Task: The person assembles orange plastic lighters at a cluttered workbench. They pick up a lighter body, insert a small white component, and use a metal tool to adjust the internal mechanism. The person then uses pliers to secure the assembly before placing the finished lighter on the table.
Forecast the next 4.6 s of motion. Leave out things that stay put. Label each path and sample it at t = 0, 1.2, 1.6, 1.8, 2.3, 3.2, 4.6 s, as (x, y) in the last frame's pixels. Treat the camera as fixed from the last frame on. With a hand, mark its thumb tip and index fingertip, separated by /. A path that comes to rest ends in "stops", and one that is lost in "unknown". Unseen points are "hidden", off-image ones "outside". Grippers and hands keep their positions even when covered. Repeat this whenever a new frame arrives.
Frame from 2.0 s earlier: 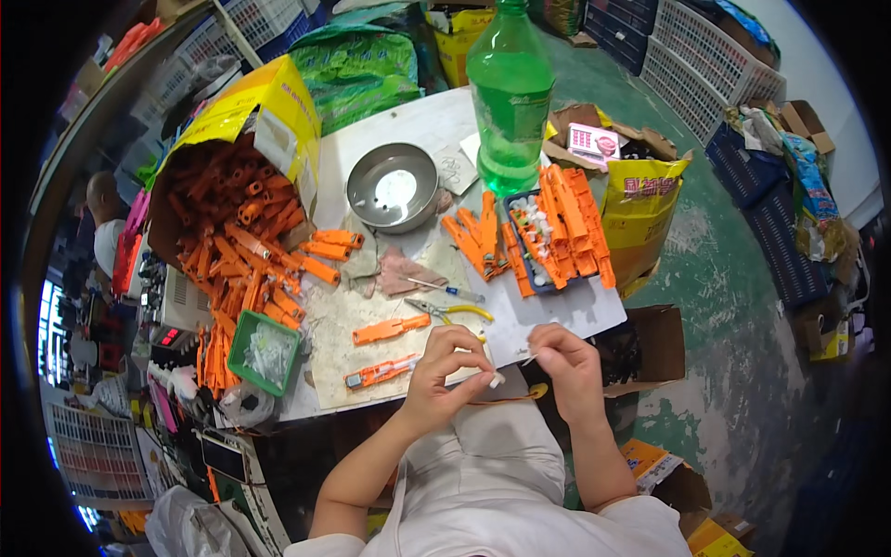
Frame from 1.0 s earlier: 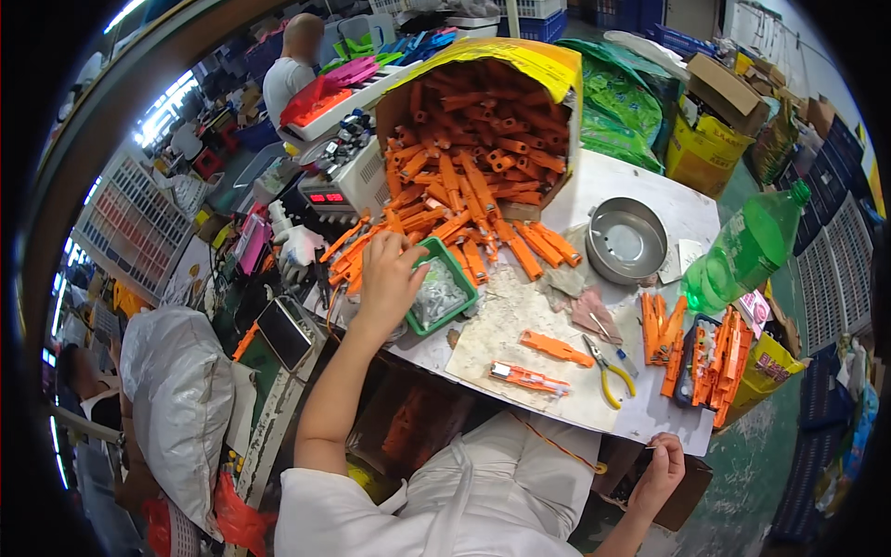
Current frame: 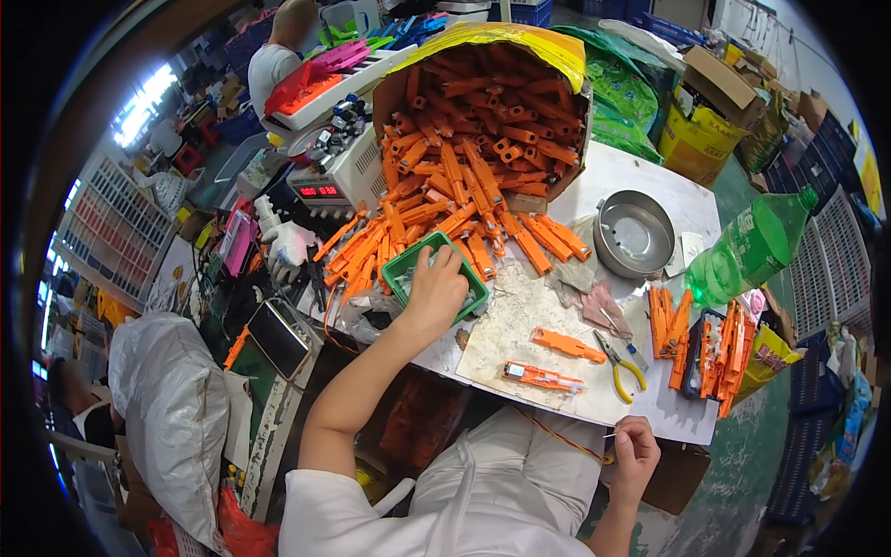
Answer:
orange lighter body: (543, 377) (543, 377) (543, 377) (543, 377) (543, 377) (525, 372) (527, 377)
orange lighter cover half: (568, 345) (568, 345) (568, 345) (568, 345) (568, 345) (568, 345) (528, 372)
small white plastic component: hidden (554, 427) (553, 425) (552, 426) (555, 420) (528, 375) hidden
thin metal pin: (610, 436) (568, 433) (568, 426) (566, 427) hidden hidden hidden
left hand: (456, 291)/(453, 290) (542, 436)/(545, 426) (543, 433)/(545, 425) (543, 434)/(545, 425) (547, 423)/(547, 430) (520, 408)/(519, 379) (518, 383)/(519, 364)
right hand: (614, 435)/(617, 436) (573, 427)/(584, 419) (574, 425)/(584, 423) (572, 427)/(582, 424) (561, 426)/(566, 414) (538, 376)/(542, 369) (541, 390)/(544, 367)

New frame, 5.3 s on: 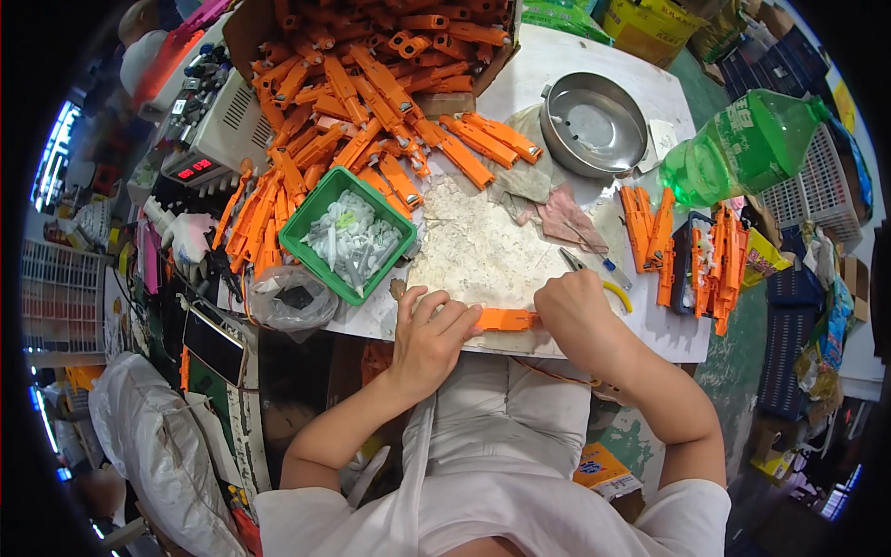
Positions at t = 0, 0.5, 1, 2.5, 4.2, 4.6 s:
orange lighter body: (504, 324) (495, 317) (505, 313) (521, 378) (601, 194) (599, 195)
orange lighter cover half: (504, 317) (495, 308) (505, 306) (521, 374) (600, 194) (598, 195)
orange twisted power wire: (554, 376) (554, 376) (554, 376) (554, 376) (568, 350) (571, 350)
left hand: (475, 330)/(477, 311) (475, 318)/(476, 304) (476, 317)/(475, 304) (505, 393)/(532, 387) (527, 272)/(516, 249) (527, 273)/(522, 253)
right hand: (562, 324)/(560, 322) (509, 314)/(523, 288) (548, 314)/(563, 284) (612, 352)/(610, 349) (586, 232)/(597, 246) (583, 234)/(593, 247)

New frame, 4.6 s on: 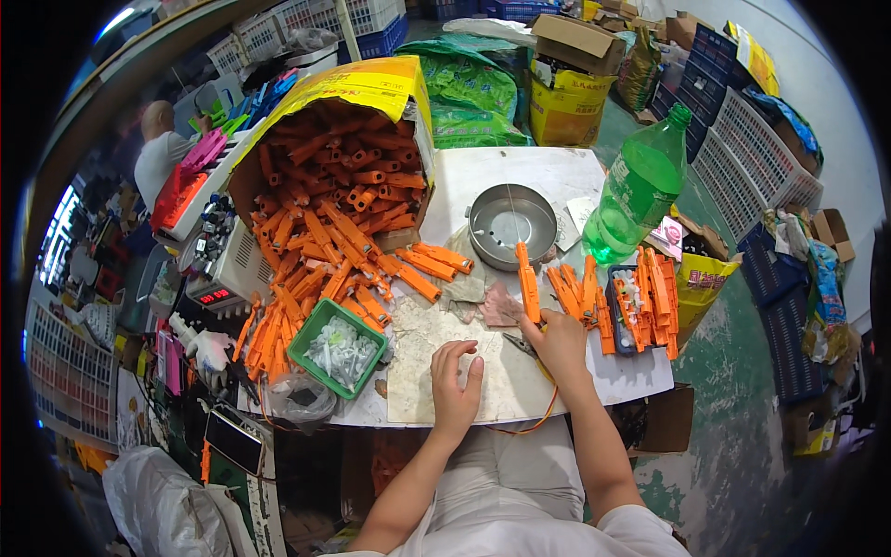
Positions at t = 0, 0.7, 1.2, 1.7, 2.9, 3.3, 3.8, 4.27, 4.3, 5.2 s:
orange lighter body: (528, 284) (525, 283) (494, 305) hidden hidden hidden hidden hidden hidden hidden
orange lighter cover half: (528, 284) (525, 283) (494, 305) hidden hidden hidden hidden hidden hidden hidden
orange lighter body: (444, 258) (444, 258) (444, 258) (444, 258) (513, 347) (489, 354) (534, 281) (530, 281) (530, 282) (470, 371)
orange twisted power wire: (543, 418) (540, 416) (528, 430) hidden (540, 439) (525, 439) (543, 422) (543, 421) (543, 422) (528, 453)
left hand: (480, 361)/(474, 346) (471, 367)/(469, 350) outside outside (510, 347)/(528, 326) (505, 369)/(533, 339) (466, 369)/(455, 348) (463, 369)/(462, 358) (463, 369)/(462, 358) (478, 389)/(479, 367)
right hand: (523, 319)/(538, 327) (519, 318)/(534, 325) (498, 349)/(494, 357) (415, 464)/(424, 446) (525, 385)/(554, 368) (504, 384)/(525, 380) (530, 312)/(548, 321) (527, 311)/(544, 322) (527, 311)/(544, 322) (567, 391)/(573, 380)

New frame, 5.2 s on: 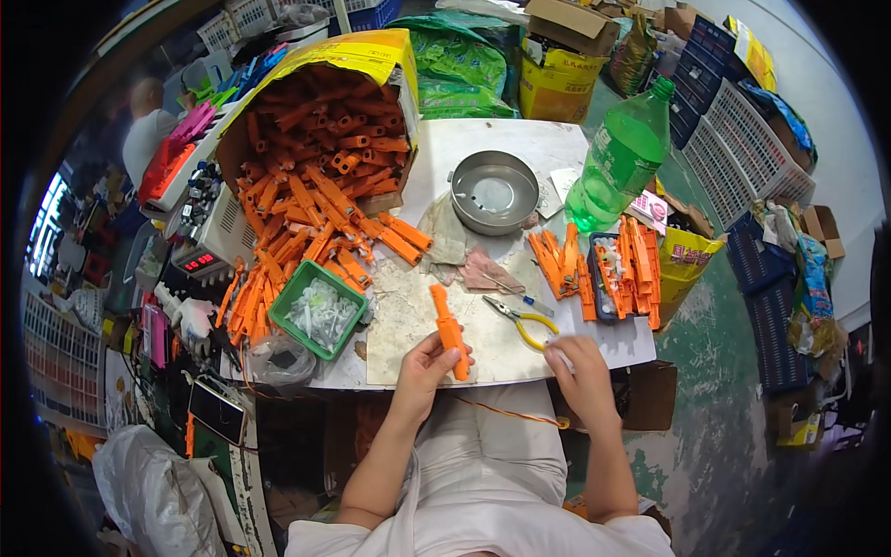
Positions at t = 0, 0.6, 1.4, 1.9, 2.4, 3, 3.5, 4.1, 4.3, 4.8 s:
orange lighter body: (450, 331) (450, 356) (460, 370) (462, 366) (462, 369) (464, 365) (488, 381) (435, 347) stops
small blue-handled screwdriver: (522, 297) (490, 338) (510, 352) (509, 371) (506, 379) (500, 397) (530, 344) (493, 345) (486, 352) (490, 360)
left hand: (458, 350)/(460, 329) (452, 376)/(462, 353) (462, 391)/(466, 359) (459, 386)/(463, 354) (460, 384)/(463, 358) (460, 379)/(464, 355) (476, 387)/(490, 369) (434, 359)/(428, 317) (439, 364)/(436, 322) (435, 359)/(436, 322)
right hand: (548, 356)/(555, 345) (510, 350)/(510, 340) (527, 367)/(522, 357) (526, 377)/(516, 383) (526, 392)/(517, 377) (514, 410)/(506, 399) (510, 350)/(510, 331) (496, 357)/(494, 342) (503, 365)/(494, 348) (508, 373)/(500, 355)

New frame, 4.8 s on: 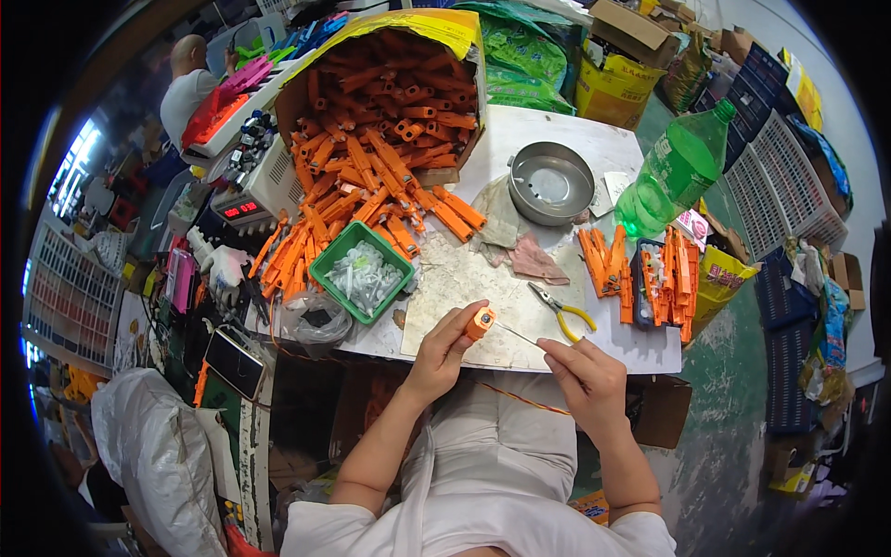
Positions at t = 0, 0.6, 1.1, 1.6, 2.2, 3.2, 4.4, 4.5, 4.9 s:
orange lighter body: (479, 324) (483, 327) (488, 331) (492, 329) (492, 334) (490, 342) (502, 337) (504, 334) (502, 328)
small blue-handled screwdriver: (536, 344) (539, 345) (533, 353) (540, 354) (534, 362) (536, 360) (538, 372) stops
left hand: (478, 337)/(482, 301) (477, 337)/(487, 306) (472, 340)/(492, 314) (480, 336)/(497, 313) (465, 342)/(499, 316) (498, 354)/(496, 314) (509, 346)/(506, 321) (514, 344)/(509, 318) (509, 336)/(509, 314)
right hand: (548, 360)/(545, 341) (550, 361)/(545, 342) (545, 368)/(538, 355) (548, 371)/(545, 350) (539, 375)/(539, 356) (546, 364)/(529, 366) (548, 382)/(541, 372) stops

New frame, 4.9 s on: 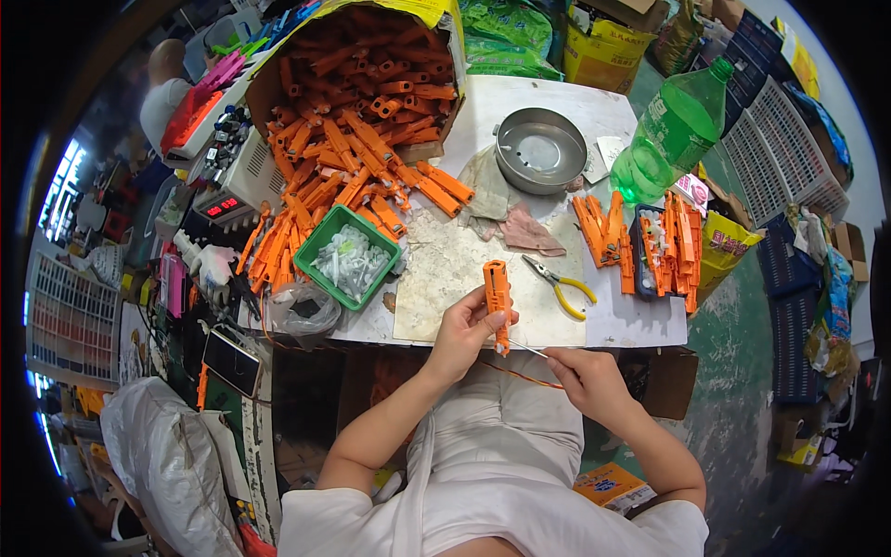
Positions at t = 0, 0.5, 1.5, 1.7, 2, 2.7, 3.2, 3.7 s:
orange lighter body: (497, 305) (485, 300) (475, 317) stops
orange lighter cover half: hidden hidden (479, 301) (485, 273) stops
small blue-handled screwdriver: (542, 355) (532, 343) (530, 255) stops
left hand: (504, 313)/(504, 289) (489, 303)/(491, 284) (445, 323)/(433, 286) (449, 322)/(444, 288) (449, 326)/(447, 300) (467, 319)/(464, 311) stops
right hand: (551, 365)/(545, 353) (554, 357)/(544, 340) (501, 320)/(499, 297) (509, 290)/(510, 265) (501, 316)/(503, 299) (481, 331)/(487, 305) (472, 330)/(479, 308) (472, 330)/(481, 310)

